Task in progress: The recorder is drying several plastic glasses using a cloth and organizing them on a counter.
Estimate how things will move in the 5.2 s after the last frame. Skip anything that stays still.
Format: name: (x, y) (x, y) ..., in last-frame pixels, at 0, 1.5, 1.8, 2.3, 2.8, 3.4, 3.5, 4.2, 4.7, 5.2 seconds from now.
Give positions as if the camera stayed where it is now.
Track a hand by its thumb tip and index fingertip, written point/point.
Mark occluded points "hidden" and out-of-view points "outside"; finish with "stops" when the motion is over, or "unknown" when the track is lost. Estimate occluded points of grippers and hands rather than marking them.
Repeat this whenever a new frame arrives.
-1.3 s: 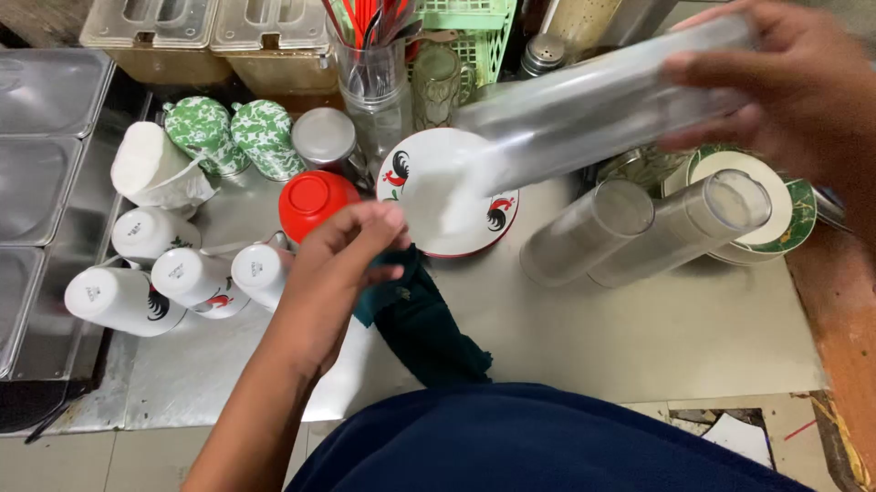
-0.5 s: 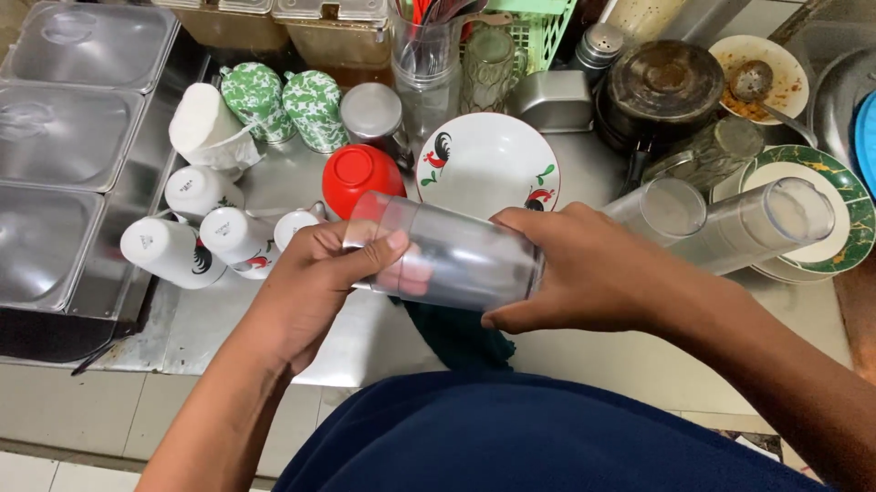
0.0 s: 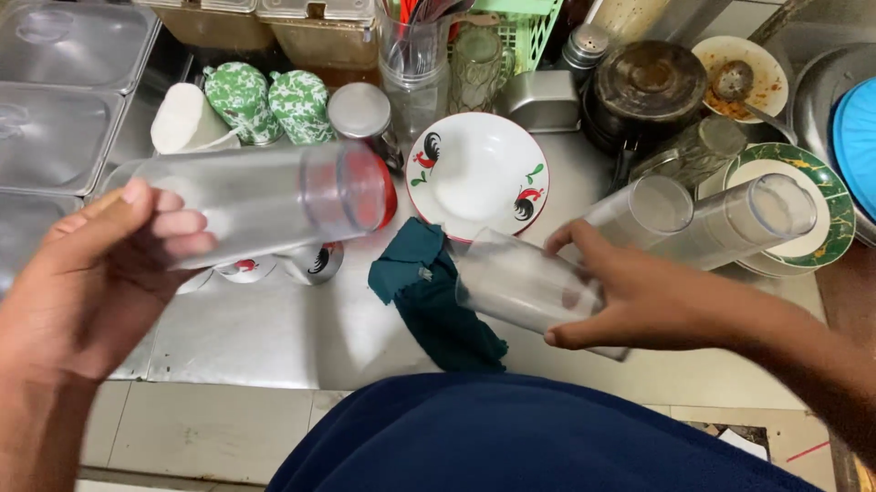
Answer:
clear plastic glass: (534, 290) (524, 301) (524, 301) (524, 301) (524, 301) (498, 300) (494, 300) (462, 299) (309, 311) (253, 275)
stack of clear plastic glasses: (246, 202) (568, 134) (696, 91) (595, 161) (608, 151) stops
left hand: (143, 192)/(177, 207) (414, 145)/(432, 140) (368, 194)/(385, 189) (330, 221)/(346, 216) (330, 235)/(348, 231) (316, 257)/(340, 247) (307, 260)/(331, 252) (490, 343)/(458, 222) (309, 291)/(307, 272) (187, 245)/(236, 231)
right hand: (546, 341)/(555, 265) (610, 141)/(603, 104) (695, 88)/(731, 38) (597, 155)/(613, 122) (592, 135)/(618, 85) (449, 297)/(436, 256) (458, 304)/(446, 268) (467, 275)/(449, 268) (422, 331)/(397, 254) (430, 280)/(425, 260)

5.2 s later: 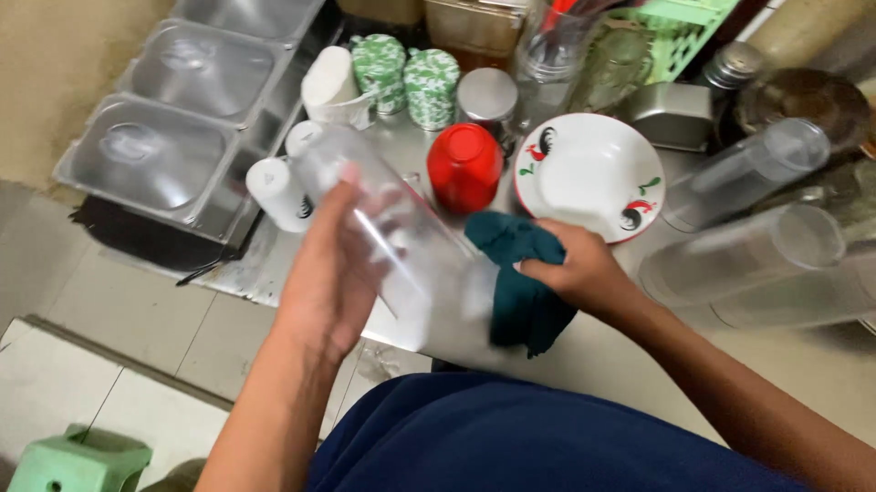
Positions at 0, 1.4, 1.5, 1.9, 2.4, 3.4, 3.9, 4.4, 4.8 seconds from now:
clear plastic glass: (383, 225) (558, 152) (576, 161) (533, 140) (567, 137) (569, 197) (613, 154) (592, 179) (613, 165)
dark teal cloth: (523, 280) (614, 198) (614, 200) (604, 170) (595, 171) (593, 205) (631, 202) (640, 194) (624, 196)
left hand: (349, 183)/(376, 182) (564, 91)/(572, 107) (578, 104)/(585, 118) (508, 64)/(535, 97) (573, 72)/(588, 94) (581, 110)/(582, 131) (631, 75)/(632, 106) (607, 97)/(597, 117) (599, 81)/(607, 112)
right hand: (527, 272)/(525, 252) (592, 233)/(599, 140) (585, 210)/(582, 103) (628, 199)/(593, 116) (593, 227)/(582, 136) (585, 261)/(572, 169) (679, 165)/(604, 141) (601, 248)/(629, 126) (665, 197)/(625, 142)

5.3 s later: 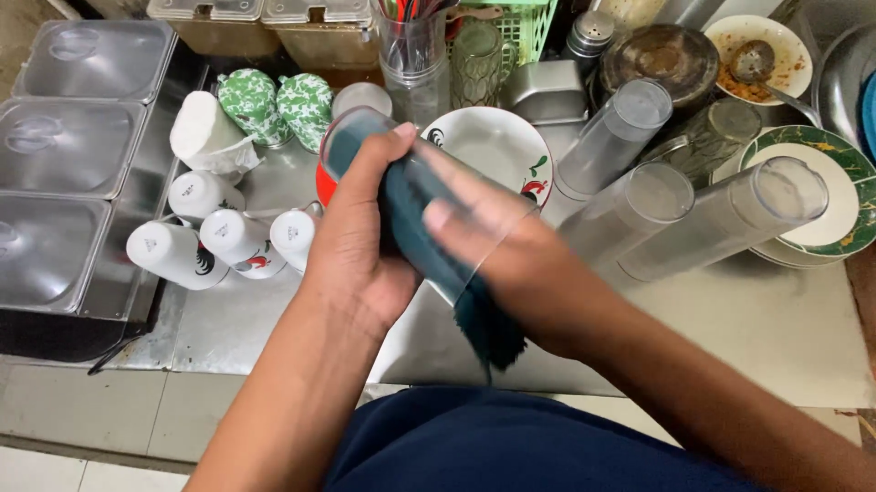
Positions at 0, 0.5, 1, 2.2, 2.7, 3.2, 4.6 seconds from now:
clear plastic glass: (424, 198) (436, 190) (412, 149) (414, 177) (416, 169) (416, 175) (422, 196)
dark teal cloth: (427, 232) (420, 195) (436, 190) (395, 196) (438, 213) (409, 196) (418, 225)
left hand: (401, 133)/(413, 145) (390, 107)/(415, 123) (367, 78)/(399, 95) (376, 93)/(397, 107) (377, 92)/(402, 116) (385, 97)/(399, 109) (379, 129)/(404, 148)
right hand: (425, 226)/(412, 143) (431, 230)/(414, 139) (479, 133)/(426, 151) (401, 237)/(374, 148) (470, 151)/(421, 166) (405, 234)/(386, 144) (429, 207)/(409, 158)

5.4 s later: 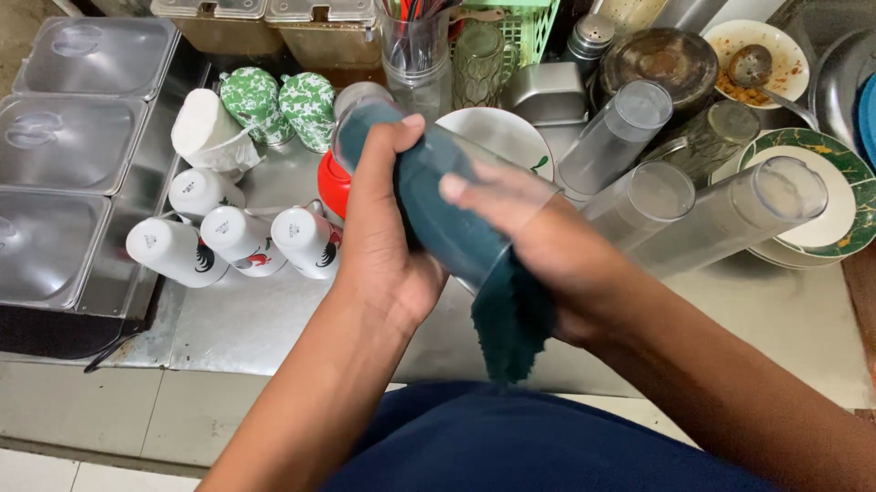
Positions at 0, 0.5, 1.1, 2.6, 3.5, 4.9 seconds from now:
clear plastic glass: (441, 189) (457, 194) (453, 159) (510, 171) (515, 144) (505, 197)
dark teal cloth: (454, 230) (431, 202) (475, 208) (509, 185) (520, 152) (502, 243)
left hand: (409, 119)/(436, 133) (408, 104)/(435, 121) (416, 81)/(443, 105) (492, 97)/(501, 114) (494, 68)/(503, 91) (423, 96)/(427, 74)
right hand: (449, 194)/(422, 148) (444, 244)/(427, 135) (486, 154)/(448, 174) (491, 217)/(489, 125) (499, 190)/(508, 84) (533, 201)/(489, 190)

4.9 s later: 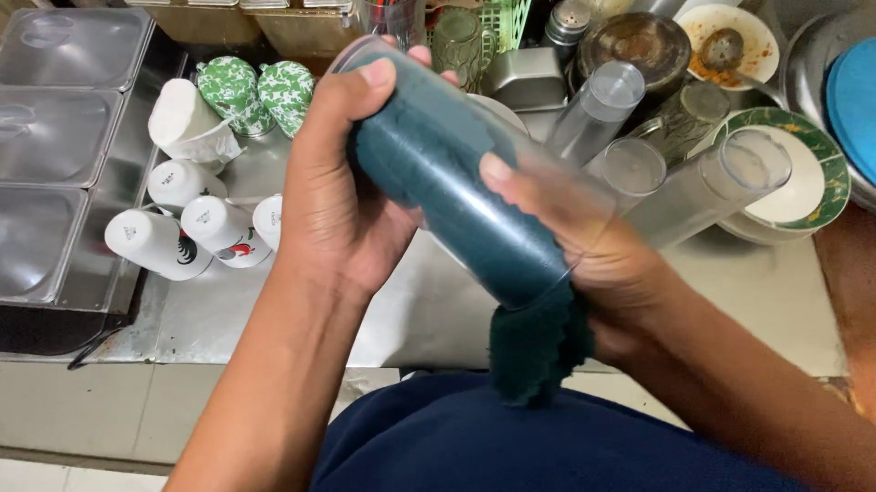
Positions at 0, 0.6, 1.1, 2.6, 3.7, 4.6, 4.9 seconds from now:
clear plastic glass: (469, 167) (461, 175) (451, 150) (459, 181) (457, 202) (439, 224) (446, 192)
dark teal cloth: (472, 216) (437, 187) (438, 153) (439, 187) (438, 209) (436, 237) (466, 235)
left hand: (380, 61)/(390, 45) (387, 77)/(404, 88) (375, 49)/(399, 54) (390, 87)/(363, 112) (385, 121)/(390, 132) (421, 168)/(435, 176) (422, 141)/(438, 148)
right hand: (497, 170)/(461, 167) (441, 225)/(427, 113) (428, 198)/(419, 87) (441, 227)/(421, 118) (442, 252)/(415, 153) (426, 262)/(417, 173) (475, 180)/(439, 190)

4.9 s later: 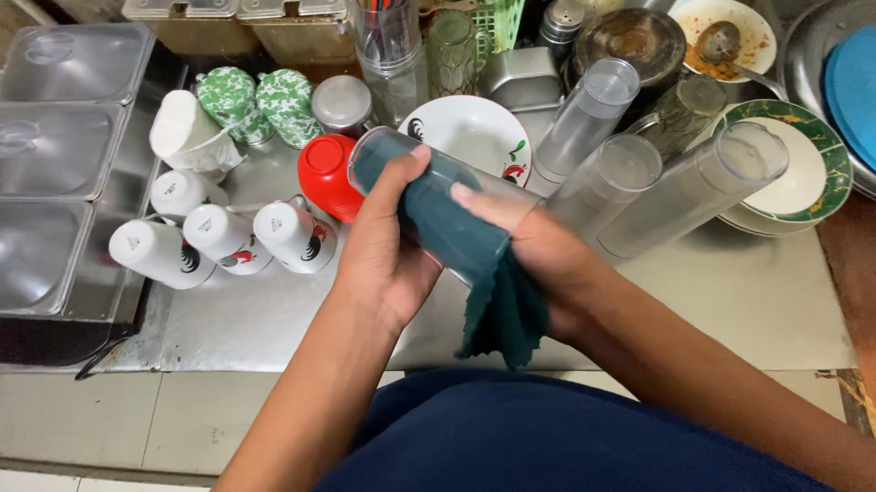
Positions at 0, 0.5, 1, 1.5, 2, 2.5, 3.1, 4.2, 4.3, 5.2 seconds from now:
clear plastic glass: (441, 202) (444, 195) (442, 165) (448, 169) (454, 142) (456, 128) (436, 184) (449, 161) (452, 157) (457, 126)
dark teal cloth: (463, 243) (430, 216) (468, 211) (450, 169) (474, 180) (487, 185) (458, 242) (476, 220) (477, 218) (461, 158)
left hand: (415, 153)/(432, 159) (416, 132)/(433, 140) (406, 104)/(427, 116) (433, 112)/(444, 127) (430, 87)/(446, 102) (432, 69)/(451, 88) (415, 128)/(434, 140) (428, 96)/(450, 114) (426, 98)/(450, 116) (425, 78)/(455, 98)
right hand: (468, 190)/(435, 200) (433, 250)/(409, 166) (469, 145)/(432, 171) (442, 203)/(427, 125) (462, 133)/(440, 122) (488, 120)/(455, 124) (447, 195)/(421, 153) (480, 159)/(437, 159) (452, 172)/(433, 135) (450, 149)/(436, 107)

